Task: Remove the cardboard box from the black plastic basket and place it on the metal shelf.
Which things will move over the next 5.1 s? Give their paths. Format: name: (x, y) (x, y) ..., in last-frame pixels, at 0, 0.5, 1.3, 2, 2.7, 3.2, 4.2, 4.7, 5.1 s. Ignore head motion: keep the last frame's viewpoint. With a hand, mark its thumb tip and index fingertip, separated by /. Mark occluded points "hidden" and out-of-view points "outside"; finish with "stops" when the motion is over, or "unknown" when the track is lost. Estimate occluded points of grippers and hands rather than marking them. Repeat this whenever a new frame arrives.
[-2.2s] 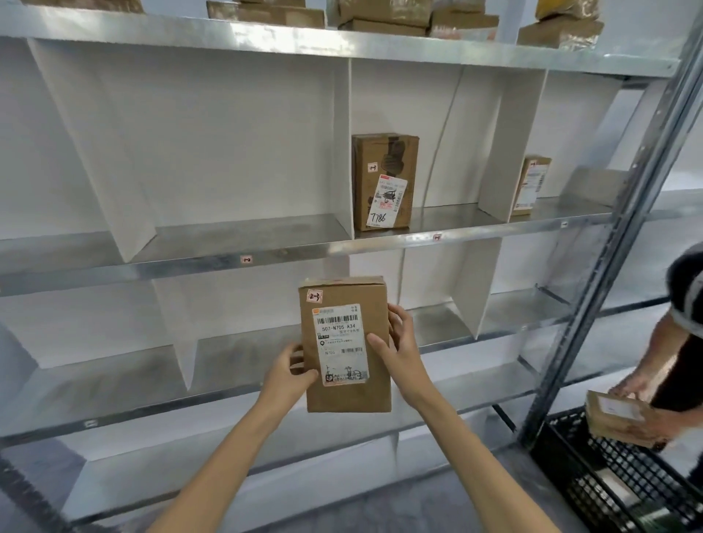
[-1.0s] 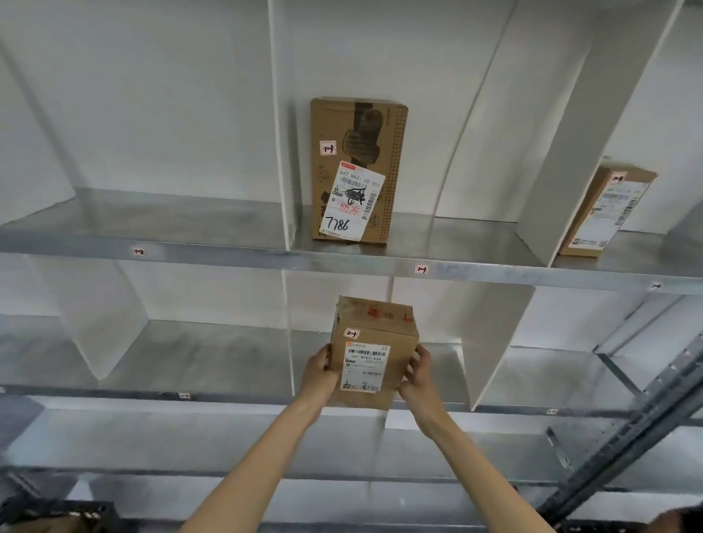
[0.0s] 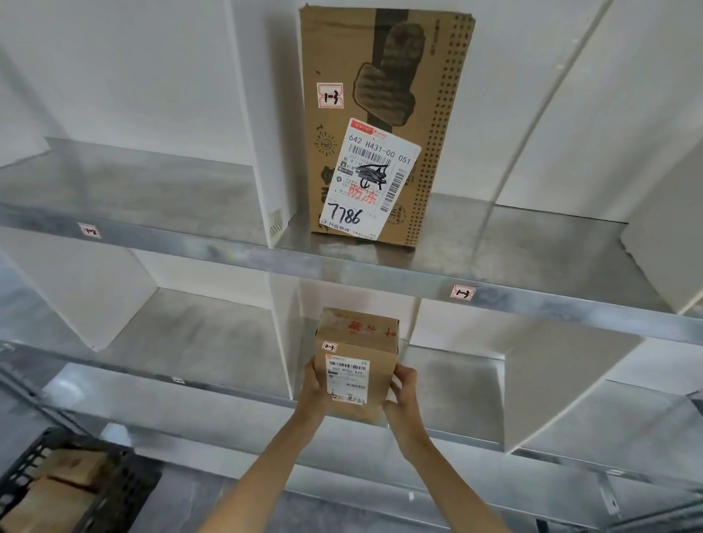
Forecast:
cardboard box with red-printed tape: (355, 366) (350, 340) stops
narrow cardboard box with yellow-edged label: (46, 509) (46, 509) (46, 509) (46, 509) (46, 509) (46, 509) (46, 509) (47, 510) outside
left hand: (340, 374)/(336, 360) (330, 367)/(321, 336) (320, 361)/(307, 349) (272, 361)/(290, 354) unknown
right hand: (376, 399)/(388, 368) (370, 371)/(378, 340) (392, 382)/(398, 332) (329, 362)/(324, 332) outside outside (30, 473)/(32, 474) (69, 497)/(81, 494) outside

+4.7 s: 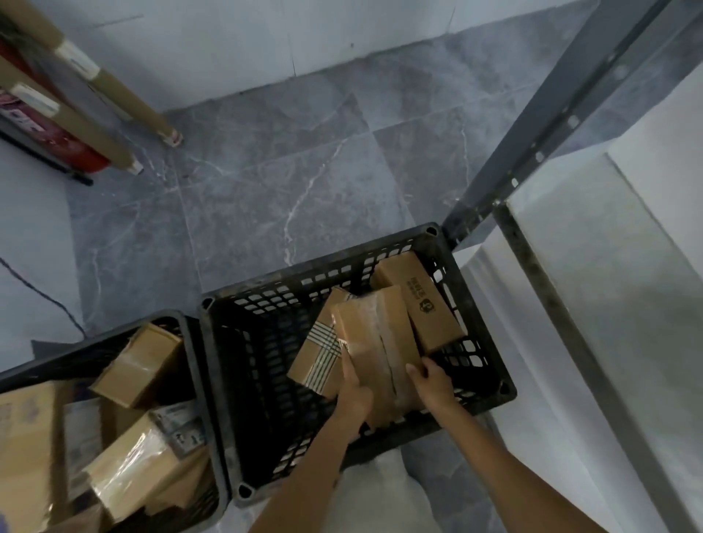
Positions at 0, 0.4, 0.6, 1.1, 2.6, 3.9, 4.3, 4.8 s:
narrow cardboard box with yellow-edged label: (379, 354) (403, 229) hidden hidden hidden hidden hidden hidden
left hand: (369, 388)/(343, 342) (375, 276)/(331, 221) unknown
right hand: (406, 364)/(410, 362) (485, 239)/(466, 275) unknown

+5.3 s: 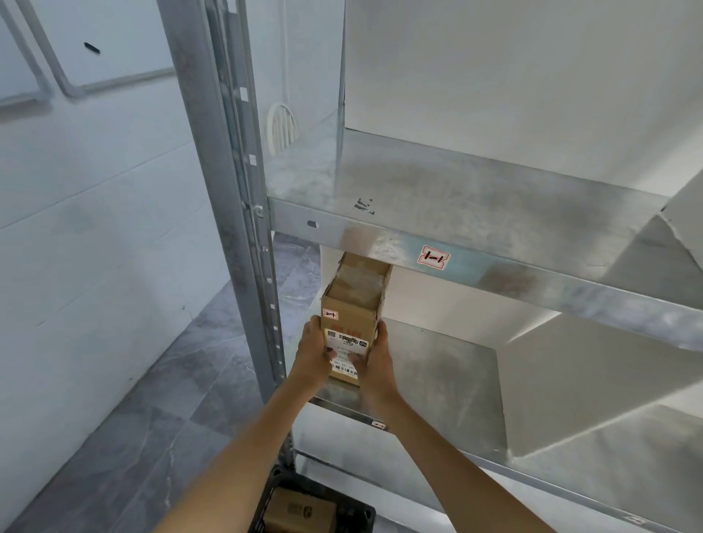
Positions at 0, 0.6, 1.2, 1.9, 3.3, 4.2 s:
narrow cardboard box with yellow-edged label: (354, 319) (363, 335) stops
left hand: (332, 347)/(333, 323) (322, 382)/(301, 339) (328, 485)/(333, 432) unknown
right hand: (348, 355)/(367, 317) (362, 364)/(402, 334) (425, 490)/(432, 443) outside outside outside

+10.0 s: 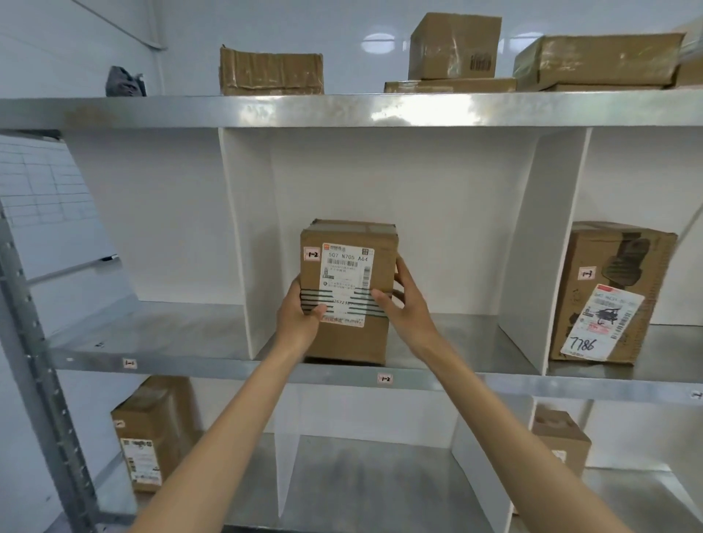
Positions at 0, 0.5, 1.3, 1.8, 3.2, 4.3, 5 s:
cardboard box with green-striped tape: (347, 291) (331, 286) stops
left hand: (324, 304)/(318, 276) (311, 299)/(305, 276) (304, 299)/(285, 267) (119, 469)/(129, 432) outside outside outside
right hand: (369, 288)/(392, 253) (347, 291)/(370, 253) (365, 276)/(398, 248) (222, 439)/(228, 393) outside outside outside/(70, 527)

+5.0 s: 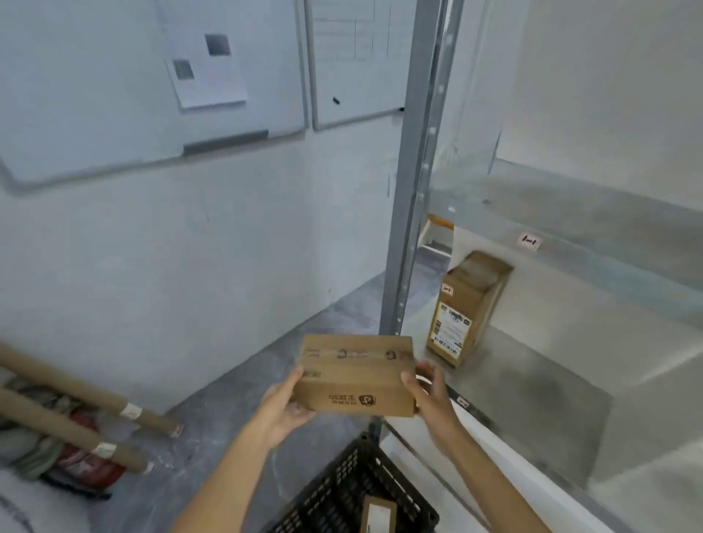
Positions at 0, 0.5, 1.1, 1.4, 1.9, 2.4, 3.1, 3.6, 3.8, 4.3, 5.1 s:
slim cardboard box with printed logo: (356, 375) (522, 450) hidden hidden hidden hidden hidden hidden hidden hidden hidden
left hand: (305, 371)/(303, 378) (392, 411)/(378, 350) outside outside unknown
right hand: (402, 373)/(412, 366) (577, 375)/(570, 349) unknown

